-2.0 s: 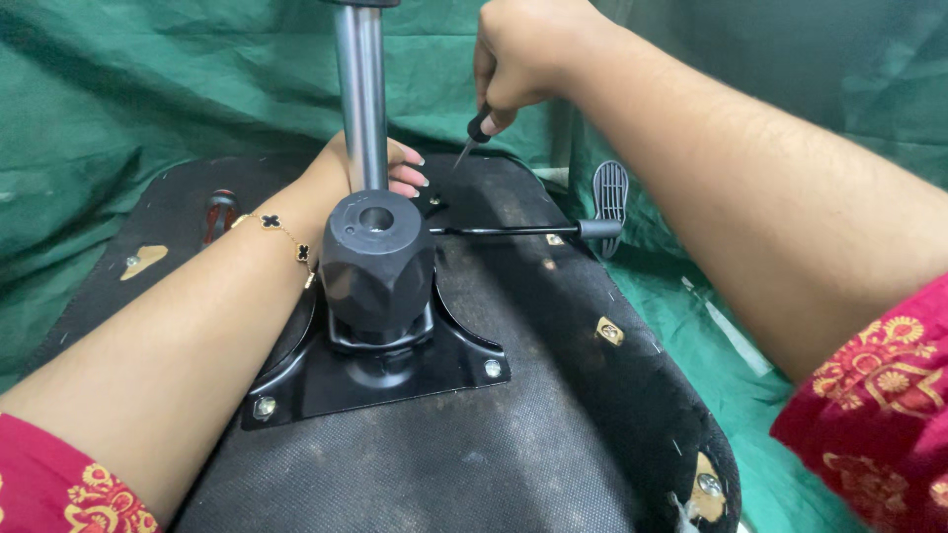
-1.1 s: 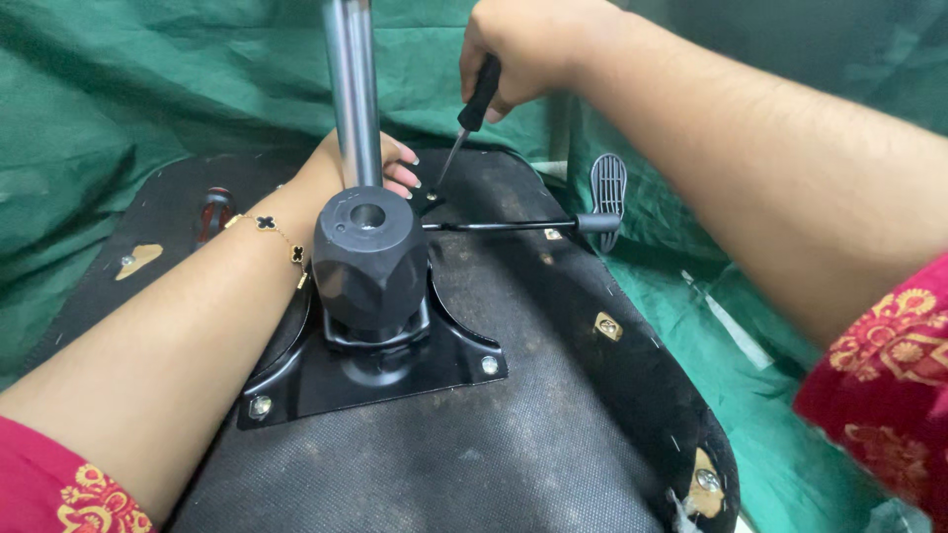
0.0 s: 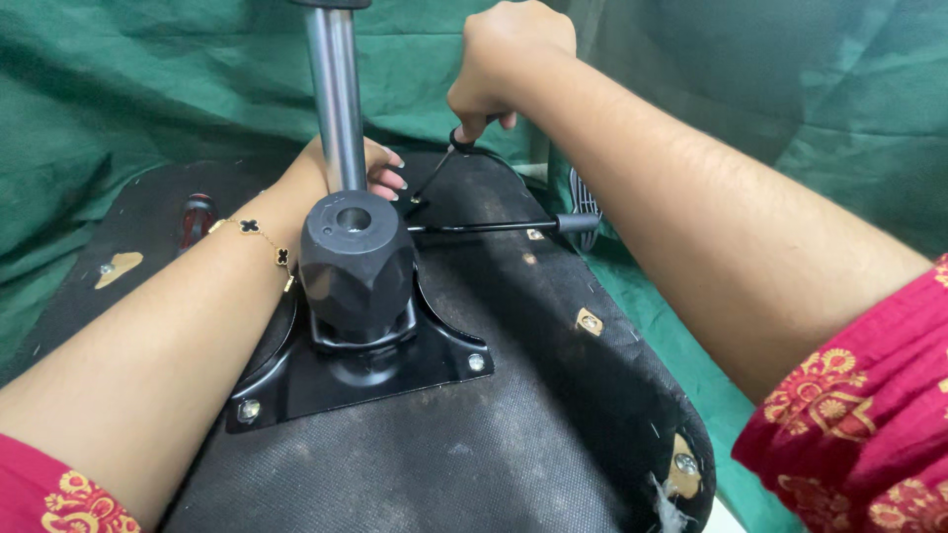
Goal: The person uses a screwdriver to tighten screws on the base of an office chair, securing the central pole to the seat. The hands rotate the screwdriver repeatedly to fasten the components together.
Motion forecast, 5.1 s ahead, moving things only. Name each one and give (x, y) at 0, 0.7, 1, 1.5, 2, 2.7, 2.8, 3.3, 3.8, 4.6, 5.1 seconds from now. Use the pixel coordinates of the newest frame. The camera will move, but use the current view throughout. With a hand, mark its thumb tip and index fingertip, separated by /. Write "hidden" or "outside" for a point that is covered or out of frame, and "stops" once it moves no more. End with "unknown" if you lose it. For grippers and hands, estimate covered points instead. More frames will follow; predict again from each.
black-handled screwdriver: (464, 135) (461, 118) (463, 121) (456, 134) (453, 131) (455, 119) (469, 124) (436, 122) (431, 121) (438, 110) (437, 113)
left hand: (384, 160)/(392, 165) (388, 157)/(391, 168) (386, 160)/(391, 168) (386, 161)/(391, 170) (380, 161)/(391, 168) (383, 162)/(386, 170) (384, 163)/(389, 172) (372, 158)/(391, 161) (371, 143)/(385, 160) (378, 157)/(381, 165) (377, 161)/(382, 168)
right hand: (474, 137)/(503, 115) (482, 136)/(460, 102) (480, 139)/(467, 100) (471, 141)/(494, 117) (469, 145)/(470, 105) (468, 136)/(450, 99) (494, 142)/(482, 104) (452, 126)/(437, 82) (442, 129)/(429, 95) (457, 128)/(437, 100) (458, 128)/(446, 91)

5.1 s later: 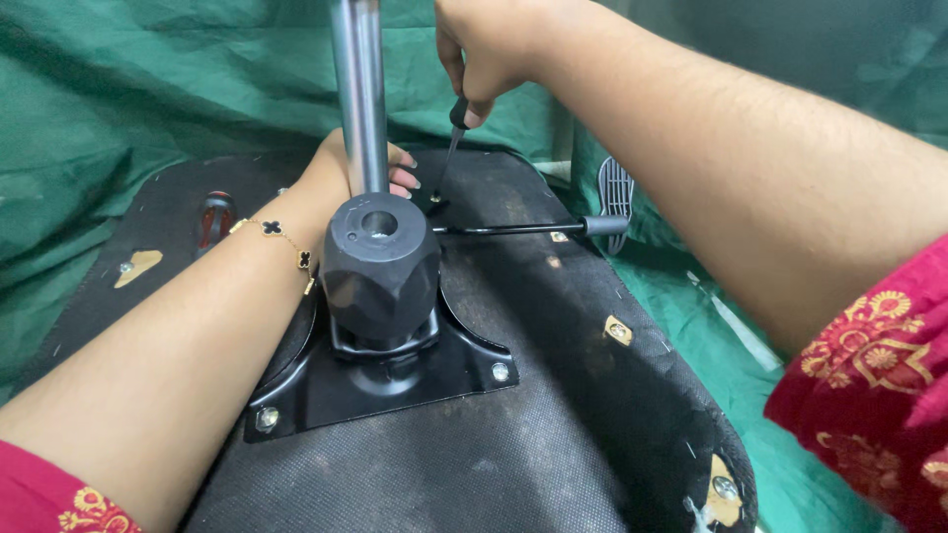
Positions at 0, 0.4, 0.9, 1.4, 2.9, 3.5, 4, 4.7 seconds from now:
black-handled screwdriver: (462, 108) (460, 108) (455, 111) (462, 110) (507, 160) (435, 149) (307, 78) (218, 76)
left hand: (398, 156)/(403, 163) (396, 157)/(403, 166) (400, 157)/(403, 166) (396, 154)/(402, 166) (418, 173)/(418, 159) (419, 171)/(411, 168) (289, 82)/(317, 91) (233, 82)/(222, 64)
right hand: (483, 123)/(472, 85) (478, 125)/(473, 81) (475, 119)/(478, 77) (471, 119)/(490, 76) (504, 163)/(552, 147) (454, 130)/(460, 125) (384, 101)/(378, 92) (308, 210)/(298, 191)

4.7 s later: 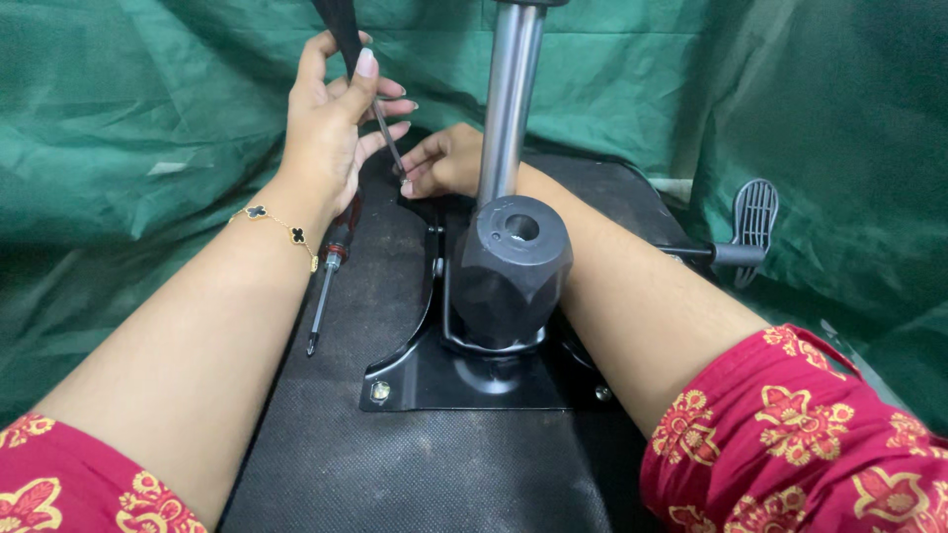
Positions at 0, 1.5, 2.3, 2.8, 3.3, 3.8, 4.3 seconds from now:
black-handled screwdriver: (351, 52) (375, 61) (368, 53) (360, 52) (372, 55) (362, 62) (365, 53)
left hand: (370, 59)/(358, 39) (402, 69)/(388, 42) (371, 60)/(390, 61) (368, 62)/(382, 61) (377, 64)/(391, 67) (356, 52)/(376, 60) (369, 64)/(385, 56)
right hand: (411, 190)/(402, 170) (385, 155)/(387, 134) (381, 162)/(381, 143) (383, 163)/(382, 144) (388, 162)/(386, 145) (386, 164)/(387, 152) (393, 146)/(385, 141)

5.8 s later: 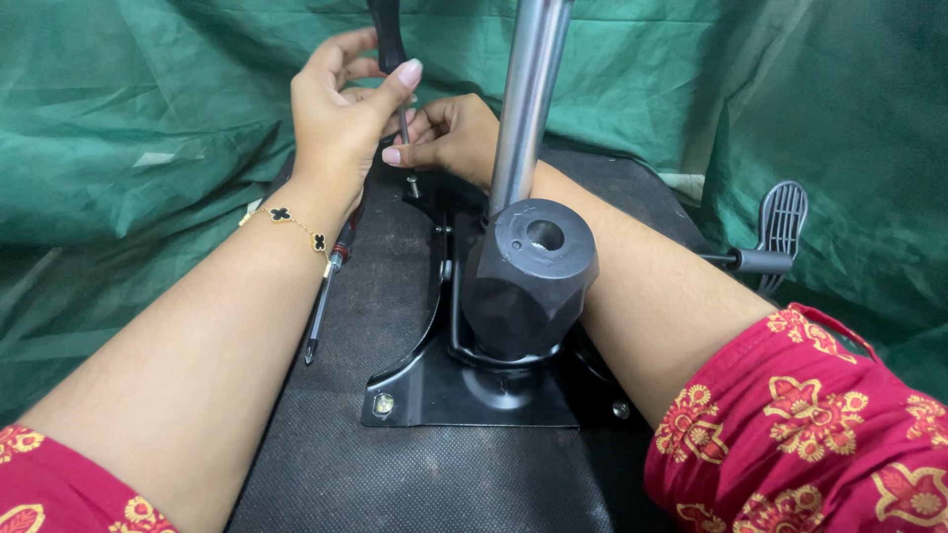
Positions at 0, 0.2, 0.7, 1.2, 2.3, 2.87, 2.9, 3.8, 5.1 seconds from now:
black-handled screwdriver: (391, 52) (390, 46) (375, 50) (374, 49) (371, 51) (383, 48) (383, 49) (372, 53) (399, 48)
left hand: (411, 68)/(384, 36) (406, 48)/(384, 28) (396, 46)/(388, 34) (390, 56)/(390, 40) (382, 61)/(393, 51) (392, 64)/(394, 46) (390, 62)/(396, 46) (371, 49)/(383, 37) (396, 62)/(393, 55)
right hand: (391, 155)/(408, 148) (390, 157)/(404, 148) (394, 145)/(393, 129) (388, 141)/(384, 120) (398, 148)/(394, 134) (393, 154)/(401, 138) (393, 152)/(400, 140) (401, 147)/(393, 130) (399, 149)/(397, 138)

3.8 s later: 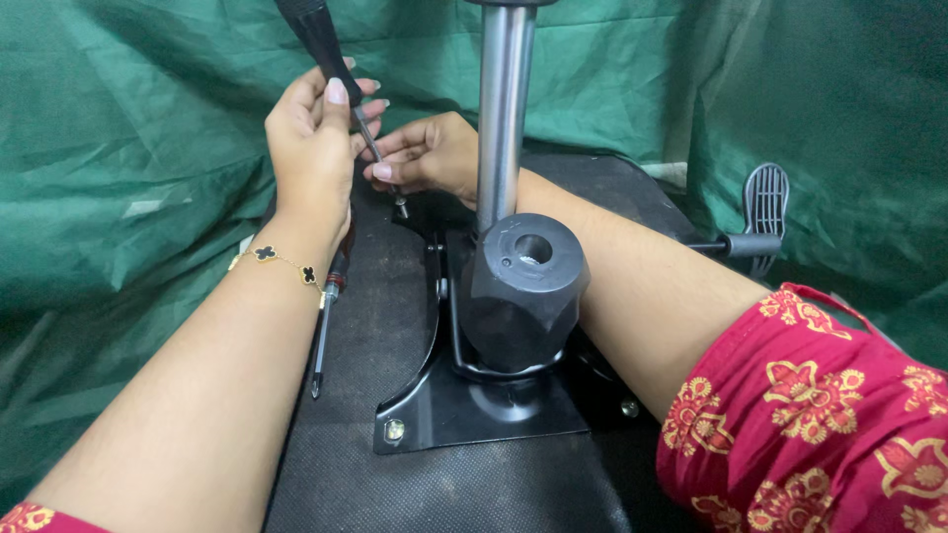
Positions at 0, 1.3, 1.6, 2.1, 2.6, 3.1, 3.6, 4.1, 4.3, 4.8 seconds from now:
black-handled screwdriver: (342, 83) (368, 75) (365, 74) (362, 79) (365, 71) (351, 73) (360, 74) stops
left hand: (340, 80)/(351, 66) (366, 89)/(363, 82) (382, 99)/(361, 83) (383, 92)/(363, 82) (380, 87)/(370, 78) (352, 83)/(363, 84) (371, 91)/(383, 80) stops
right hand: (382, 170)/(372, 154) (379, 172)/(377, 161) (379, 173)/(384, 163) (382, 177)/(388, 163) (384, 176)/(388, 162) (388, 181)/(382, 164) (385, 183)/(378, 160) (383, 177)/(385, 161) (387, 181)/(384, 166) (394, 197)/(379, 178)

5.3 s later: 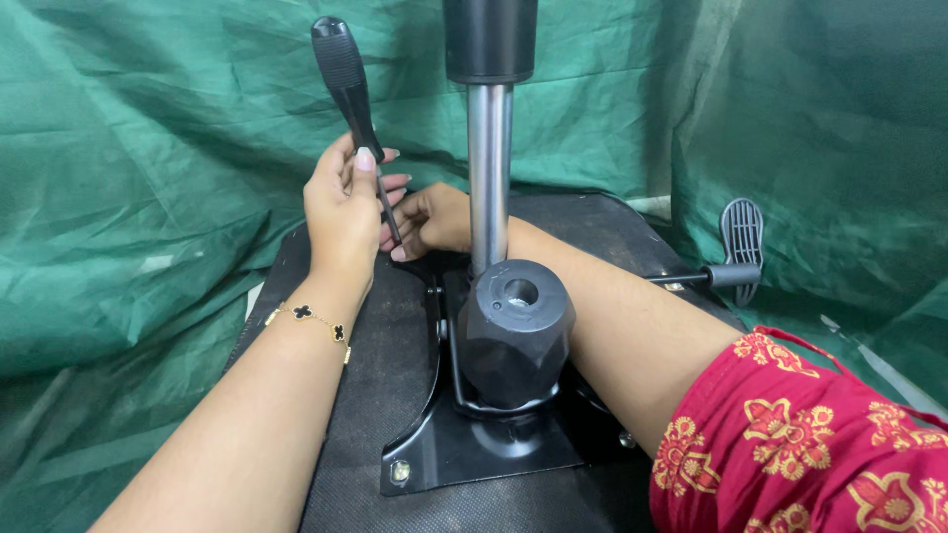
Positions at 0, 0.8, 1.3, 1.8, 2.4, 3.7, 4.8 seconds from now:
left hand: (366, 150)/(369, 130) (367, 147)/(351, 131) (387, 147)/(378, 136) (391, 157)/(365, 141) (374, 148)/(373, 132) (395, 183)/(376, 174) (385, 192)/(386, 185)
right hand: (400, 258)/(380, 240) (391, 238)/(389, 230) (391, 238)/(386, 222) (390, 242)/(392, 227) (394, 240)/(385, 222) (394, 250)/(392, 234) (395, 250)/(388, 237)

